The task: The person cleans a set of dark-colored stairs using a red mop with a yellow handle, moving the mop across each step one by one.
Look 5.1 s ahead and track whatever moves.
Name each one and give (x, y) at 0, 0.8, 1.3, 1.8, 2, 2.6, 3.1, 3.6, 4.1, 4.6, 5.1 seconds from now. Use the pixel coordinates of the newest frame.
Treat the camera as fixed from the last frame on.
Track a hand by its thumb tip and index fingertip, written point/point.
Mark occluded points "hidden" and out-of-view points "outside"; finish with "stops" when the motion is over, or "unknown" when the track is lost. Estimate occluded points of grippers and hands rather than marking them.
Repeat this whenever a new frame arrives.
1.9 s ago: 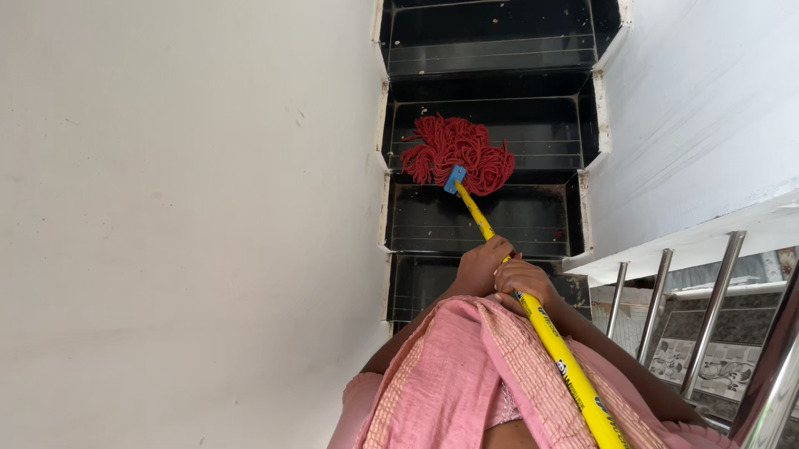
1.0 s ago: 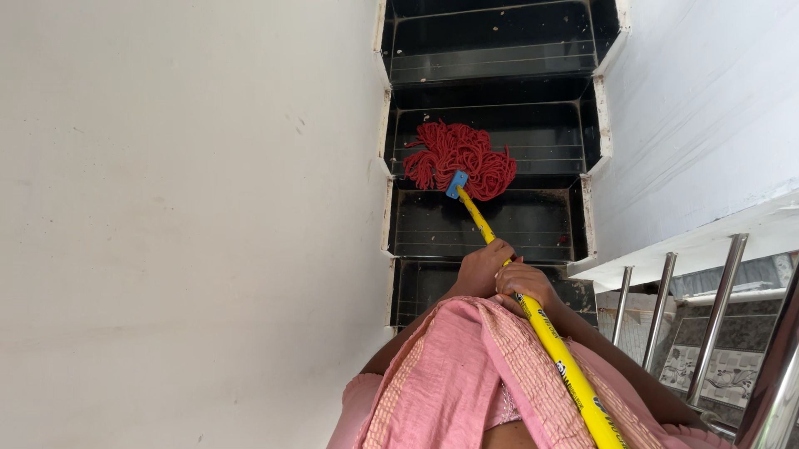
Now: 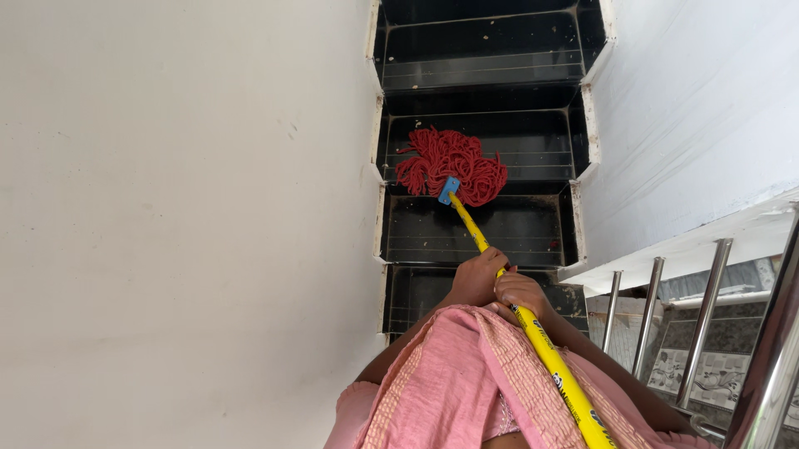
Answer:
red string mop with yellow handle: (482, 242) (482, 242) (482, 239) (486, 244) (487, 244) (485, 243) (486, 244) (484, 248) (479, 243) (490, 264) (466, 241)
left hand: (516, 271)/(505, 270) (519, 274)/(506, 272) (520, 275)/(508, 272) (522, 275)/(508, 275) (525, 274)/(511, 273) (524, 270)/(510, 270) (524, 271)/(509, 272) (522, 270)/(509, 270) (521, 266)/(511, 263) (527, 285)/(523, 269) (515, 251)/(510, 240)
right hand: (487, 306)/(507, 307) (491, 307)/(507, 310) (493, 310)/(509, 315) (495, 311)/(510, 314) (497, 307)/(514, 311) (498, 301)/(513, 306) (496, 303)/(510, 307) (498, 303)/(514, 308) (501, 302)/(515, 308) (545, 339)/(562, 340) (570, 382)/(586, 369)

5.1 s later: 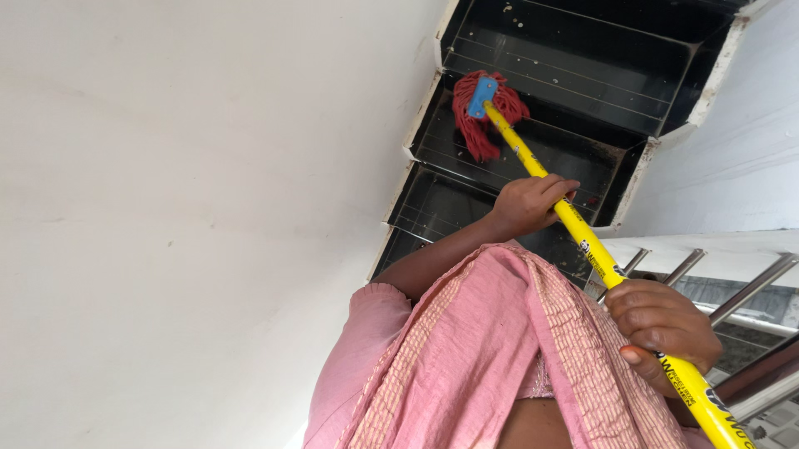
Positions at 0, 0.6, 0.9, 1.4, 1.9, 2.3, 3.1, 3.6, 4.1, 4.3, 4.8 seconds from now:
red string mop with yellow handle: (536, 170) (504, 162) (480, 120) (468, 131) (470, 173) (474, 122) (483, 116) (486, 144) (481, 107) (477, 130) (493, 127)
left hand: (572, 199)/(574, 185) (545, 181)/(536, 171) (505, 140)/(504, 126) (497, 145)/(489, 142) (510, 192)/(503, 184) (507, 142)/(507, 126) (515, 129)/(506, 128) (526, 166)/(521, 156) (511, 120)/(506, 113) (516, 135)/(503, 136) (532, 144)/(519, 140)
right hand: (614, 352)/(629, 344) (589, 266)/(600, 272) (530, 206)/(544, 213) (511, 216)/(532, 216) (584, 263)/(597, 269) (558, 179)/(563, 185) (537, 189)/(553, 193) (601, 233)/(615, 239) (545, 173)/(561, 171) (557, 194)/(576, 193) (569, 214)/(588, 217)

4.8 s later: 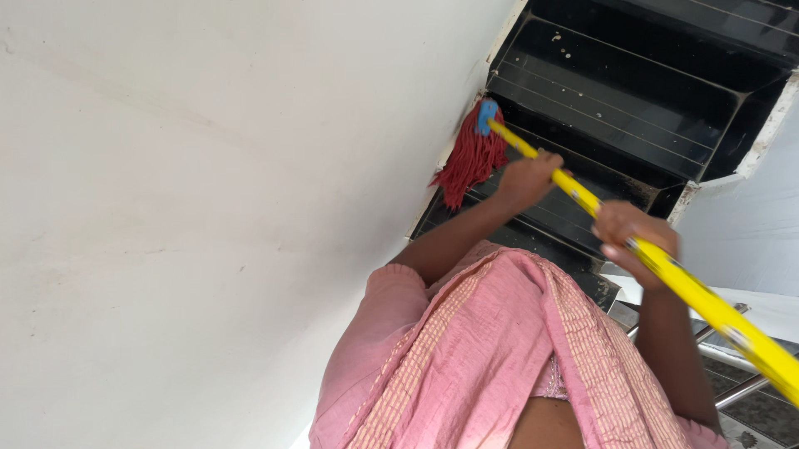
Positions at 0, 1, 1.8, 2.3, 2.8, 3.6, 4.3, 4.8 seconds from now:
red string mop with yellow handle: (531, 153) (595, 205) (629, 273) (632, 262) (590, 245) (586, 241) (579, 235) (576, 232)
left hand: (566, 175)/(553, 169) (609, 240)/(598, 231) (613, 312)/(613, 296) (630, 299)/(621, 284) (588, 275)/(597, 264) (586, 270)/(589, 262) (591, 263)/(590, 254) (572, 261)/(581, 254)
right hand: (601, 249)/(619, 254) (610, 353)/(624, 360) (624, 397)/(643, 401) (616, 385)/(634, 388) (607, 329)/(616, 331) (594, 325)/(591, 310) (587, 310)/(581, 301) (567, 294)/(565, 287)

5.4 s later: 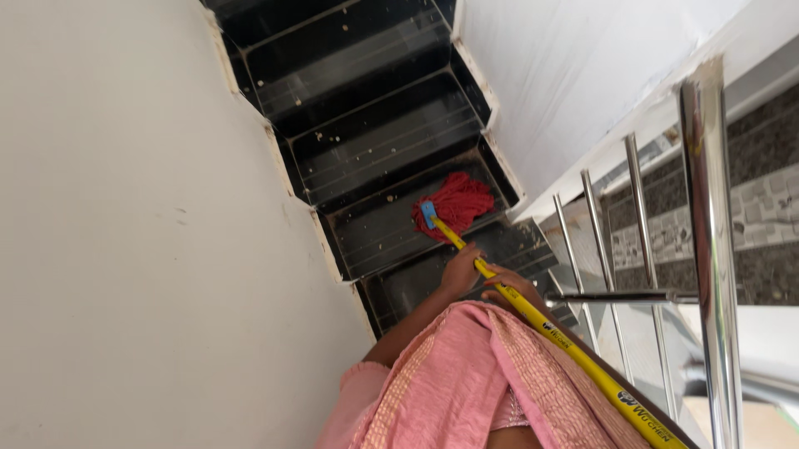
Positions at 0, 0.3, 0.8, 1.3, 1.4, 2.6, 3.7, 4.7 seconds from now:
red string mop with yellow handle: (461, 246) (458, 246) (482, 199) (491, 188) (491, 184) (501, 198) (501, 177) (520, 211)
left hand: (480, 262)/(484, 254) (474, 266)/(478, 255) (503, 220)/(500, 208) (507, 211)/(504, 199) (503, 208)/(504, 197) (519, 234)/(521, 218) (520, 199)/(522, 191) (534, 235)/(541, 226)
right hand: (487, 298)/(488, 285) (514, 326)/(503, 316) (542, 323)/(529, 313) (517, 268)/(517, 261) (514, 257)/(514, 250) (542, 283)/(545, 277) (541, 227)/(542, 224) (564, 268)/(565, 260)

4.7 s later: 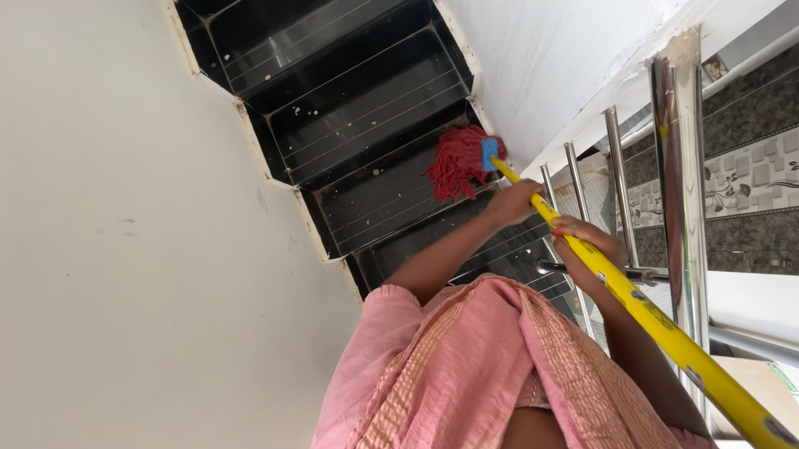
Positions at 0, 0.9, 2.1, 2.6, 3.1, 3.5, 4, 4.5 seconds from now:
red string mop with yellow handle: (516, 180) (512, 177) (500, 166) (533, 224) (488, 151) (495, 158) (500, 165) (498, 156)
left hand: (532, 204)/(539, 195) (529, 203)/(533, 190) (514, 193)/(518, 186) (554, 254)/(561, 239) (503, 177)/(506, 167) (508, 183)/(514, 174) (514, 191)/(519, 183) (508, 178)/(512, 172)
right hand: (557, 240)/(557, 231) (550, 244)/(552, 234) (529, 247)/(530, 236) (578, 289)/(581, 277) (518, 225)/(518, 213) (530, 222)/(531, 212) (535, 227)/(536, 217) (524, 227)/(525, 216)

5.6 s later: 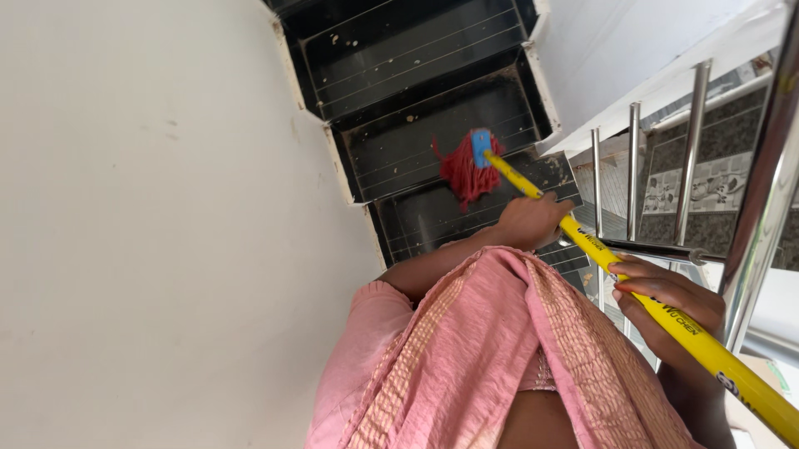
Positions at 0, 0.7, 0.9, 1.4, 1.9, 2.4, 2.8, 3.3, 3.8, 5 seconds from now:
red string mop with yellow handle: (534, 193) (509, 188) (531, 182) (523, 162) (453, 146) (456, 173) (509, 152) (449, 144) (429, 158) (483, 146)
left hand: (559, 236)/(567, 217) (533, 215)/(535, 197) (549, 214)/(554, 196) (535, 185)/(542, 177) (470, 167)/(473, 156) (483, 185)/(480, 174) (538, 168)/(538, 155) (474, 154)/(475, 143) (455, 165)/(453, 158) (520, 159)/(520, 148)
right hand: (615, 294)/(622, 284) (547, 245)/(549, 234) (562, 246)/(565, 237) (539, 224)/(540, 216) (490, 202)/(486, 195) (518, 214)/(510, 209) (544, 203)/(539, 197) (497, 194)/(497, 180) (495, 201)/(487, 186) (537, 192)/(539, 180)

